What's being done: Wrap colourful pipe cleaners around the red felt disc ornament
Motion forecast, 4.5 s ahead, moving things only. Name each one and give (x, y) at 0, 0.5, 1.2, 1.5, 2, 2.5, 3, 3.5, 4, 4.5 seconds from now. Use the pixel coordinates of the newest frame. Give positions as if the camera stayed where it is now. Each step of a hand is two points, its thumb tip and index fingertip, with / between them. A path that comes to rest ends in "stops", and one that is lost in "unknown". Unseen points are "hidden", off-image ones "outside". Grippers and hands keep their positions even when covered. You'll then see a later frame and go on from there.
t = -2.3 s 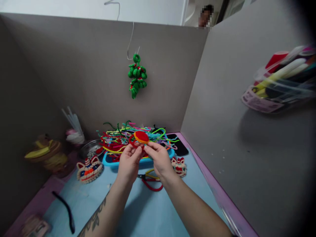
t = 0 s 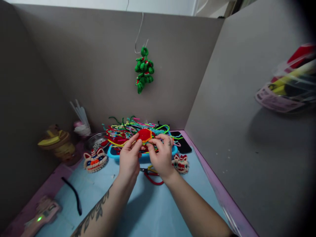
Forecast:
red disc ornament with orange rim: (145, 135) (145, 135) (142, 134) (145, 135) (147, 136) (145, 137) (136, 132) (136, 133) stops
teal wavy pipe cleaner: (159, 132) (158, 132) (157, 132) (158, 132) (158, 133) (157, 133) (153, 133) stops
left hand: (143, 140)/(138, 134) (145, 142)/(144, 138) (144, 140)/(140, 138) (146, 142)/(142, 139) (148, 143)/(143, 140) (147, 143)/(140, 141) (137, 138)/(130, 136) (136, 138)/(130, 136) (139, 138)/(132, 138) (141, 140)/(134, 139)
right hand: (150, 144)/(149, 143) (151, 144)/(149, 144) (154, 142)/(151, 141) (157, 141)/(151, 142) (155, 140)/(153, 142) (152, 142)/(151, 144) (154, 143)/(152, 143) (155, 141)/(156, 143) (161, 135)/(164, 137) (164, 134)/(166, 135)

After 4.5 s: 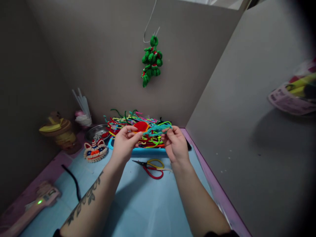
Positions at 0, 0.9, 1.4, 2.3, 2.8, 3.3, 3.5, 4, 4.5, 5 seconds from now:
red disc ornament with orange rim: (142, 126) (148, 131) (149, 132) (138, 125) (143, 129) (147, 128) (147, 129) (148, 130) (146, 128) (149, 130)
teal wavy pipe cleaner: (157, 128) (155, 137) (145, 149) (144, 148) (149, 136) (151, 139) (166, 143) (170, 138) (167, 133) (163, 139)
left hand: (144, 133)/(136, 132) (142, 138)/(137, 136) (146, 139)/(139, 136) (140, 131)/(133, 131) (146, 135)/(139, 133) (150, 137)/(142, 135) (149, 136)/(143, 135) (151, 138)/(145, 136) (146, 134)/(142, 133) (150, 137)/(146, 135)
right hand: (168, 128)/(169, 131) (165, 136)/(170, 137) (159, 144)/(152, 141) (149, 161)/(152, 163) (155, 136)/(152, 133) (157, 135)/(155, 136) (154, 135)/(151, 135) (153, 135)/(153, 141) (155, 133)/(155, 136) (154, 136)/(155, 141)

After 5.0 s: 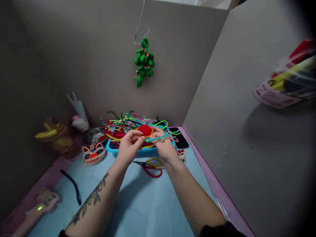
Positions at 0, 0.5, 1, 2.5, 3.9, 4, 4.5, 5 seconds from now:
teal wavy pipe cleaner: (159, 138) (161, 133) (157, 131) (153, 128) (153, 126) (154, 127) (153, 128) (151, 129)
left hand: (146, 138)/(142, 136) (142, 135)/(137, 133) (146, 137)/(140, 135) (142, 134)/(132, 130) (146, 137)/(136, 126) (146, 137)/(135, 126) (144, 137)/(133, 125) (143, 135)/(132, 122)
right hand: (150, 136)/(151, 141) (146, 141)/(147, 134) (159, 129)/(158, 131) (149, 134)/(149, 137) (148, 136)/(149, 139) (150, 135)/(151, 138) (150, 135)/(151, 140) (150, 136)/(150, 137)

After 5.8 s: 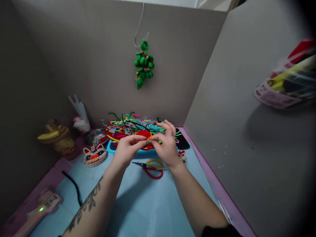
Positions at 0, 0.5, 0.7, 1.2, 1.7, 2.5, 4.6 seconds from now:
red disc ornament with orange rim: (143, 135) (142, 133) (143, 133) (145, 132) (144, 130) (146, 131) (148, 131)
teal wavy pipe cleaner: (155, 130) (152, 131) (153, 132) (148, 138) (147, 138) hidden hidden
left hand: (148, 142)/(146, 139) (145, 141)/(141, 136) (146, 142)/(141, 138) (143, 139)/(135, 126) (144, 137)/(134, 128) (143, 135)/(134, 129) (148, 139)/(140, 130)
right hand: (153, 138)/(150, 140) (151, 138)/(150, 138) (151, 138)/(151, 138) (152, 136)/(151, 139) (149, 137)/(149, 141) (146, 139)/(145, 140) (150, 136)/(148, 139)

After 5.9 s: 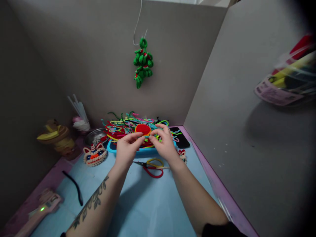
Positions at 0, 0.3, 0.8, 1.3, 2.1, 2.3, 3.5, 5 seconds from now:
teal wavy pipe cleaner: hidden hidden hidden hidden hidden (147, 135) hidden (155, 132)
left hand: (145, 137)/(143, 135) (145, 137)/(143, 135) (146, 138)/(141, 136) (144, 137)/(130, 135) (144, 136)/(132, 134) (143, 134)/(133, 133) (147, 137)/(136, 130) (142, 134)/(132, 128)
right hand: (150, 136)/(150, 137) (148, 135)/(148, 138) (150, 136)/(150, 140) (150, 137)/(150, 141) (150, 136)/(150, 139) (153, 133)/(152, 136) (148, 136)/(148, 140) (155, 134)/(155, 131)

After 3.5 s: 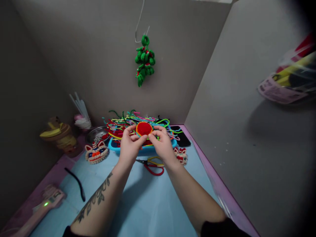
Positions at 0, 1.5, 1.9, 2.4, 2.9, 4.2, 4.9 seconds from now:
red disc ornament with orange rim: (144, 129) (140, 127) (145, 130) (150, 133) (136, 125) stops
teal wavy pipe cleaner: hidden (156, 130) (156, 136) (154, 145) (146, 131) (147, 132) (141, 135)
left hand: (148, 135)/(137, 128) (143, 132)/(134, 126) (146, 136)/(139, 128) (149, 140)/(145, 130) (140, 130)/(135, 130) (140, 131)/(129, 125) (139, 130)/(130, 127)
right hand: (149, 134)/(150, 138) (156, 132)/(156, 129) (154, 135)/(159, 133) (153, 144)/(154, 143) (155, 137)/(153, 125) (148, 138)/(152, 138) (154, 139)/(146, 139)

